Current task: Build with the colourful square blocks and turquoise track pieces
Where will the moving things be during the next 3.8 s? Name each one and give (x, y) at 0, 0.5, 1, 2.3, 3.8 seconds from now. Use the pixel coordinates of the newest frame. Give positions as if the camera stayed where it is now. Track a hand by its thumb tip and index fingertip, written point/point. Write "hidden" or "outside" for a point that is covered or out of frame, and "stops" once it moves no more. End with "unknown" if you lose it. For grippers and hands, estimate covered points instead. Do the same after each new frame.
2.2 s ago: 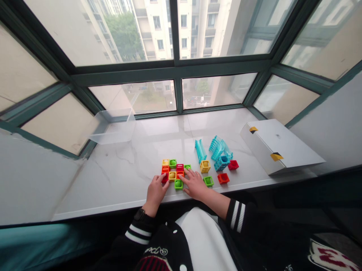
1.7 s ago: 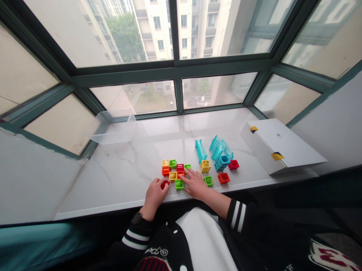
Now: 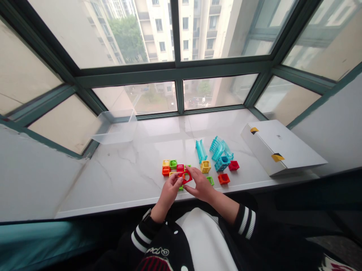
red square block: (186, 177) (204, 175) (247, 162) (235, 163) (236, 163)
right hand: (185, 185)/(185, 166) (201, 182)/(202, 163) (241, 166)/(248, 154) (231, 167)/(236, 158) (232, 167)/(237, 157)

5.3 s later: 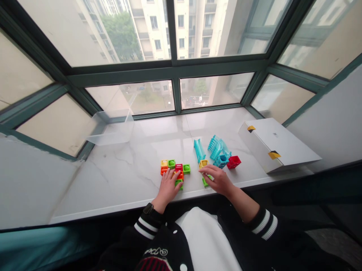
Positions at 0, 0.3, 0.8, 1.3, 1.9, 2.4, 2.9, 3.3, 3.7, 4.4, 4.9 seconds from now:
green square block: (187, 169) (187, 169) (186, 170) (187, 173) (187, 171) (183, 175) (187, 178) (189, 177) (189, 178) (195, 180) (219, 175)
left hand: (181, 182)/(180, 171) (180, 183)/(180, 172) (180, 183)/(179, 171) (180, 182)/(178, 171) (182, 180)/(177, 167) (184, 181)/(180, 171) (188, 183)/(185, 172) (188, 184)/(185, 173) (187, 184)/(186, 173) (195, 186)/(193, 175) (203, 188)/(202, 176)
right hand: (205, 175)/(198, 172) (192, 181)/(187, 175) (188, 182)/(186, 173) (190, 181)/(188, 175) (193, 176)/(192, 173) (192, 185)/(190, 177) (191, 183)/(188, 172) (192, 182)/(190, 172) (192, 183)/(189, 172) (198, 186)/(194, 175) (222, 181)/(219, 170)

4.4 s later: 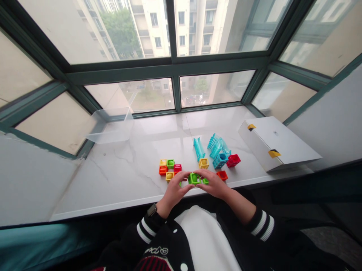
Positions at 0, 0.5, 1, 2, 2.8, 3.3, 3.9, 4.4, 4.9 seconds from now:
green square block: (194, 178) (218, 174) (211, 177) (207, 176) stops
left hand: (194, 185)/(192, 173) (202, 186)/(201, 174) (204, 185)/(204, 176) (205, 184)/(205, 176) (206, 183)/(205, 176) (195, 176)/(197, 168) (199, 175)/(202, 166) (185, 175)/(185, 169) (169, 177)/(170, 173)
right hand: (197, 185)/(193, 174) (221, 179)/(218, 168) (215, 181)/(210, 172) (211, 180)/(205, 171) (213, 174)/(209, 166) (213, 171)/(209, 163) (211, 168)/(205, 162) (228, 175)/(222, 171) (223, 177)/(218, 170)

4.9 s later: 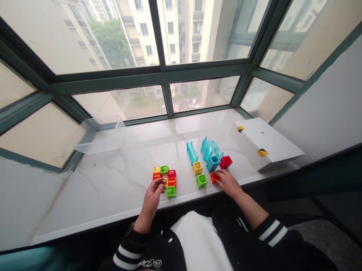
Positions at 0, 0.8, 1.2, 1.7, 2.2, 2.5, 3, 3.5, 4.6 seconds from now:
right hand: (217, 180)/(212, 173) (219, 179)/(212, 173) (218, 179)/(213, 174) (215, 176)/(209, 173) (214, 177)/(209, 173) (216, 180)/(210, 174) (215, 181)/(211, 173) (217, 180)/(212, 173) (206, 183)/(201, 175)

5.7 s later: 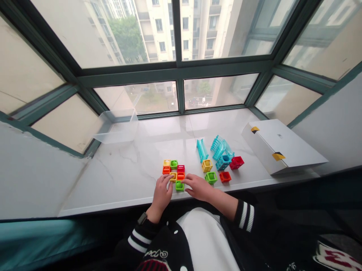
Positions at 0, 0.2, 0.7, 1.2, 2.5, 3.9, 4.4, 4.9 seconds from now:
orange square block: (166, 170) (166, 170) (167, 172) (167, 177) (167, 183) (184, 176) stops
left hand: (171, 182)/(174, 176) (168, 180)/(171, 172) (166, 180)/(169, 172) (168, 180)/(168, 179) (164, 182)/(164, 183) (184, 182)/(181, 172) stops
right hand: (186, 190)/(180, 184) (184, 192)/(178, 186) (184, 192)/(179, 184) (187, 188)/(183, 184) (188, 187)/(184, 184) (188, 182)/(187, 166) (190, 183)/(185, 167) (186, 184)/(187, 164)

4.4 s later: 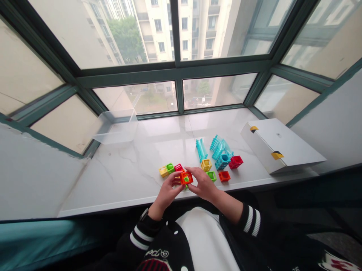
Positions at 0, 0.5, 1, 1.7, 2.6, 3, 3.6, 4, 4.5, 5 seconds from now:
orange square block: (186, 178) (186, 175) (205, 169) (231, 173) (227, 174) stops
left hand: (186, 185)/(182, 173) (185, 183)/(181, 172) (188, 182)/(186, 171) (185, 186)/(186, 177) (185, 185)/(185, 178) (185, 185)/(185, 178) (186, 185)/(186, 177) (185, 185)/(186, 177) (175, 178)/(174, 170) (170, 178)/(167, 171)
right hand: (189, 183)/(185, 167) (185, 184)/(187, 164) (200, 178)/(203, 160) (227, 178)/(231, 166) (223, 179)/(227, 170) (223, 179)/(226, 170) (222, 178)/(226, 169) (236, 177)/(238, 167) (218, 175)/(213, 171) (185, 194)/(179, 183)

